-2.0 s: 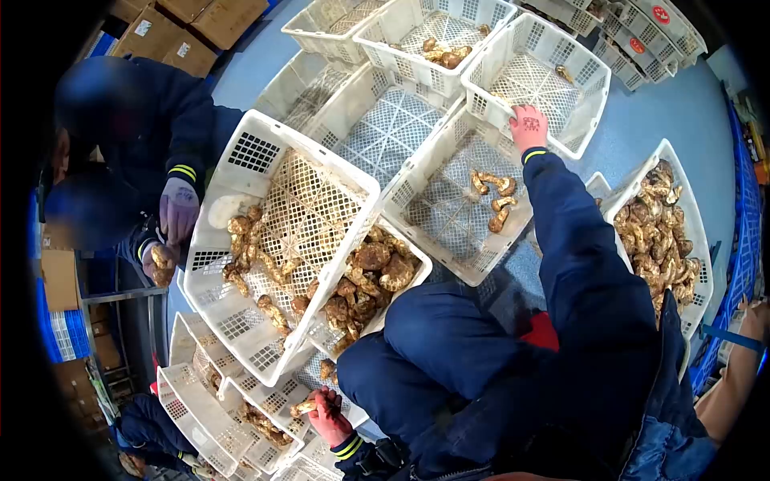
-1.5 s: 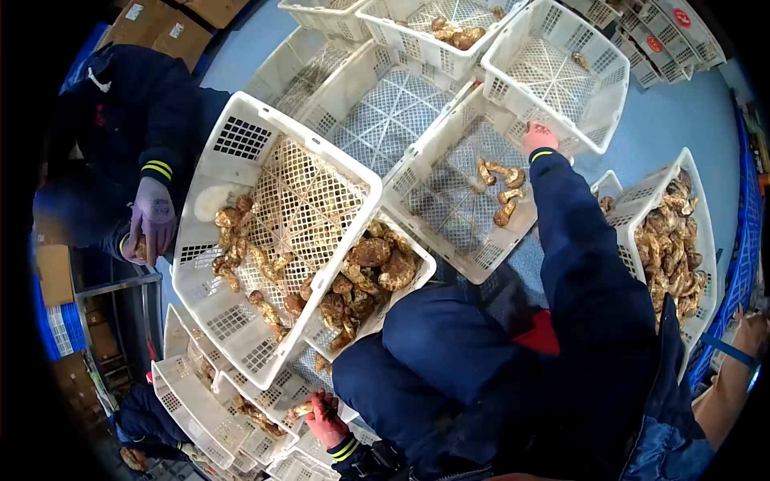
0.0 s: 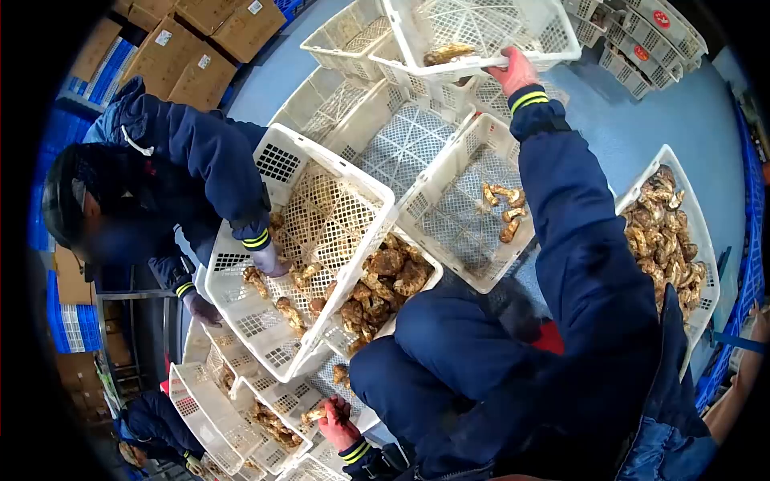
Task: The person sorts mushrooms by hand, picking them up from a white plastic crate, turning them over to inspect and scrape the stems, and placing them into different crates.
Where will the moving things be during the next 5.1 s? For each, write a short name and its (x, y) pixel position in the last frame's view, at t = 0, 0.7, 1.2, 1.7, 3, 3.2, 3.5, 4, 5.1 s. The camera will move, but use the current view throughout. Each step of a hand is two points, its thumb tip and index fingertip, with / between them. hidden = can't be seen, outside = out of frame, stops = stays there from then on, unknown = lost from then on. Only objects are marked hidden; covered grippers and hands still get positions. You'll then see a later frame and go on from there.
small white plastic crate: (481, 26) (439, 79) (439, 79) (439, 79) (457, 58) (449, 63) (452, 56) (442, 44) (554, 97)
slender pale-stemmed mushroom: (314, 416) (319, 414) (320, 417) (321, 414) (325, 410) (326, 410) (325, 411) (324, 411) (321, 437)
left hand: (326, 399)/(330, 399) (331, 399)/(333, 400) (333, 403)/(333, 404) (334, 400)/(336, 400) (338, 397)/(340, 398) (339, 396)/(342, 398) (337, 397)/(339, 398) (335, 396)/(338, 397) (326, 421)/(330, 418)
right hand: (504, 47)/(505, 46) (515, 117)/(521, 110) (526, 128)/(526, 123) (547, 138)/(544, 132) (477, 88)/(483, 88) (464, 82)/(465, 87) (510, 54)/(506, 63) (470, 53)/(487, 23) (545, 135)/(566, 122)

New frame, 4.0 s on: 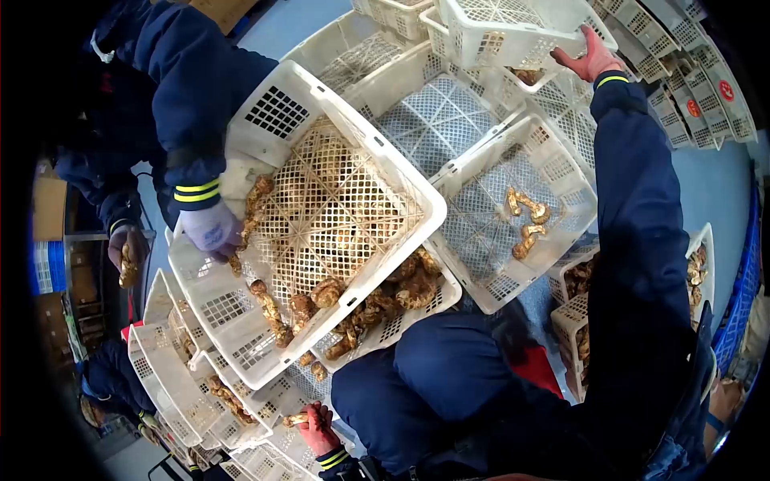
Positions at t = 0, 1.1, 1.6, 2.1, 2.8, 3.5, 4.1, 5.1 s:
small white plastic crate: (523, 26) (626, 129) (607, 144) stops
slender pale-stemmed mushroom: (296, 420) (290, 444) (282, 446) (276, 451) (263, 458) (272, 437) (307, 452) (280, 452)
left hand: (310, 404)/(312, 405) (298, 430)/(301, 426) (296, 441)/(297, 428) (301, 461)/(301, 443) (283, 459)/(283, 445) (292, 443)/(298, 428) (327, 454)/(323, 440) (316, 463)/(307, 441)
right hand: (558, 49)/(584, 26) (601, 167)/(625, 160) (505, 160)/(487, 152) (389, 298)/(383, 263) (359, 281)/(356, 263) (297, 373)/(289, 338) (287, 459)/(276, 437) (288, 474)/(257, 423)

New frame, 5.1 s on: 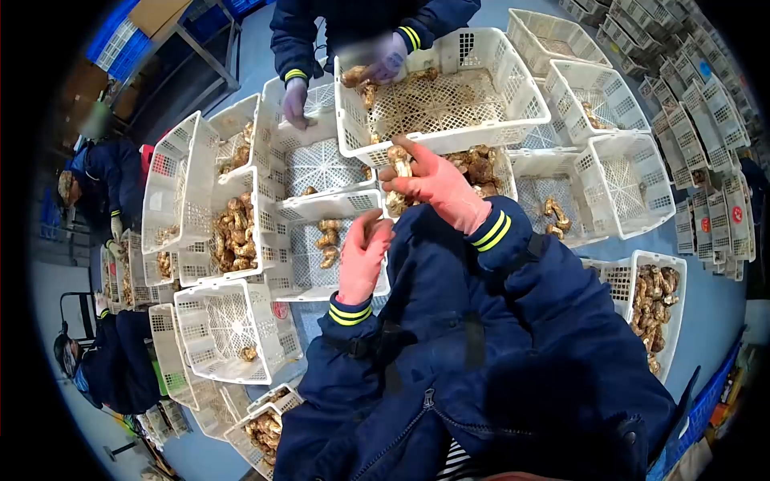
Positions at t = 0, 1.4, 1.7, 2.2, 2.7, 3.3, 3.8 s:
broad-capped brown mushroom: hidden hidden hidden hidden hidden (419, 139) (343, 157)
left hand: (384, 226)/(382, 211) (367, 184)/(373, 183) (349, 129)/(352, 128) (360, 130)/(357, 127) (383, 169)/(385, 154) (382, 164)/(381, 151) (344, 163)/(360, 157)
right hand: (398, 180)/(395, 142) (461, 113)/(457, 104) (426, 135)/(427, 133) (428, 141)/(434, 146) (408, 146)/(413, 130) (423, 117)/(420, 108) (377, 153)/(366, 141)

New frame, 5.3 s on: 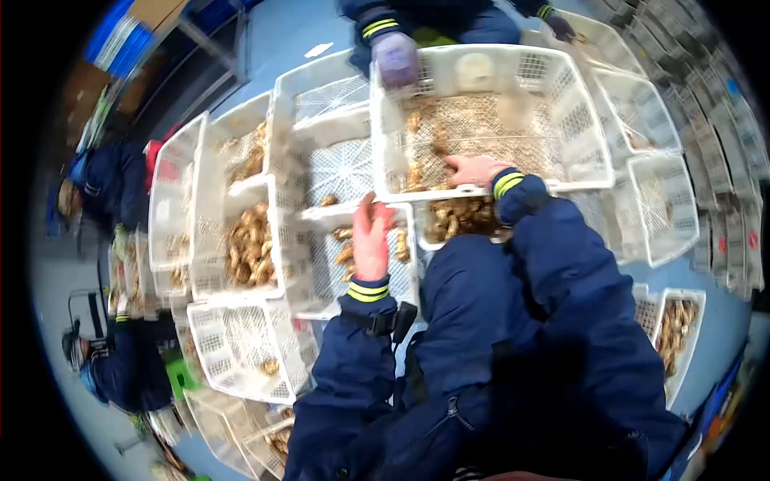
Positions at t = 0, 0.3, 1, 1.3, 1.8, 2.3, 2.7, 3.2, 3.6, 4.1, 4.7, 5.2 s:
round-capped brown mushroom: hidden hidden hidden (447, 149) (403, 234) (377, 237) (334, 259) (294, 294) hidden hidden hidden hidden
left hand: (379, 207)/(373, 192) (379, 205)/(371, 191) (383, 206)/(372, 192) (374, 212)/(373, 200) (389, 227)/(423, 230) (373, 244)/(393, 237) (336, 264)/(348, 257) (289, 293)/(303, 290) (257, 267)/(273, 253) (383, 183)/(388, 174) (424, 152)/(419, 144) (407, 161)/(419, 152)
right hand: (450, 180)/(446, 156) (445, 186)/(444, 162) (458, 180)/(460, 172) (457, 155)/(452, 149) (419, 224)/(392, 193) (465, 170)/(470, 167) (464, 168)/(469, 163) (467, 167)/(470, 160) (467, 170)/(465, 167) (464, 175)/(464, 173) (463, 178)/(467, 180) (461, 178)/(469, 180)

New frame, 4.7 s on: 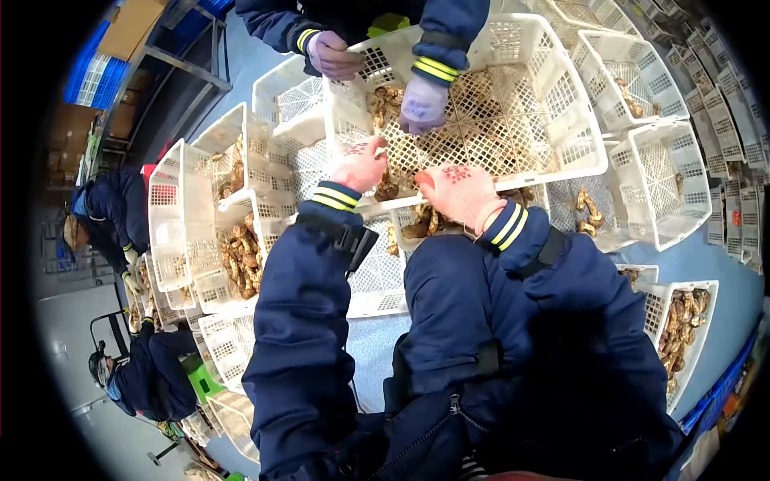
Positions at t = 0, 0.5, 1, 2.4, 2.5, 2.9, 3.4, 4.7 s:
thick-stemmed brown mushroom: (385, 186) (387, 183) (386, 184) (336, 310) (336, 313) (332, 314) (253, 299) hidden
left hand: (386, 153)/(383, 143) (376, 161)/(390, 147) (382, 166)/(388, 158) (321, 311)/(348, 307) (320, 317)/(347, 314) (325, 312)/(340, 300) (243, 306)/(263, 289) (320, 299)/(339, 284)
right hand: (425, 180)/(433, 179) (422, 181)/(435, 180) (422, 181)/(437, 181) (382, 192)/(389, 179) (411, 184)/(420, 175) (419, 182)/(432, 169) (419, 184)/(428, 172) (464, 155)/(460, 143)

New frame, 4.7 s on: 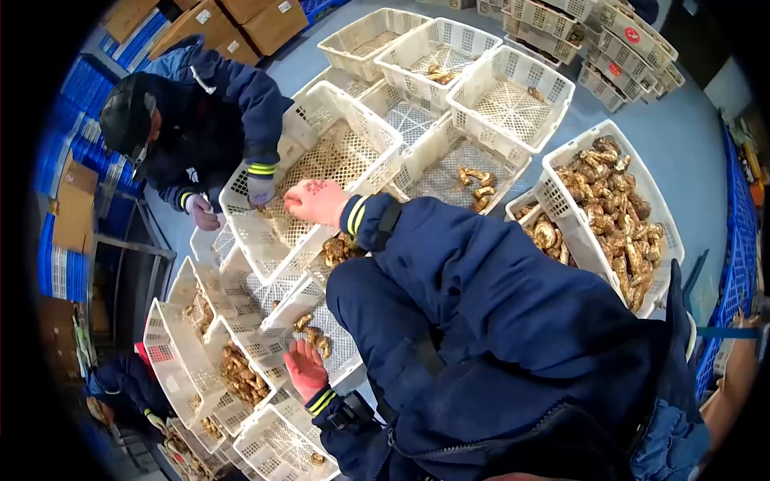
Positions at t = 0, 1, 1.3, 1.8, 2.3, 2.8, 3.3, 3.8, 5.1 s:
large white crate with round label: (310, 178) (310, 178) (304, 180) (300, 175) (312, 165) (504, 28) (570, 22) (530, 44) (512, 61)
left hand: (284, 353)/(292, 338) (285, 249)/(303, 237) (288, 251)/(306, 239) (297, 248)/(313, 238) (274, 295)/(286, 277) (291, 275)/(310, 256) (306, 237)/(322, 225) (322, 217)/(338, 214) (293, 218)/(308, 211)
right hand: (290, 202)/(290, 198) (372, 207)/(370, 201) (345, 174)/(344, 176) (345, 164)/(342, 153) (365, 164)/(365, 154) (572, 66)/(577, 50) (598, 39)/(606, 32) (551, 63)/(555, 58) (360, 187)/(353, 176)

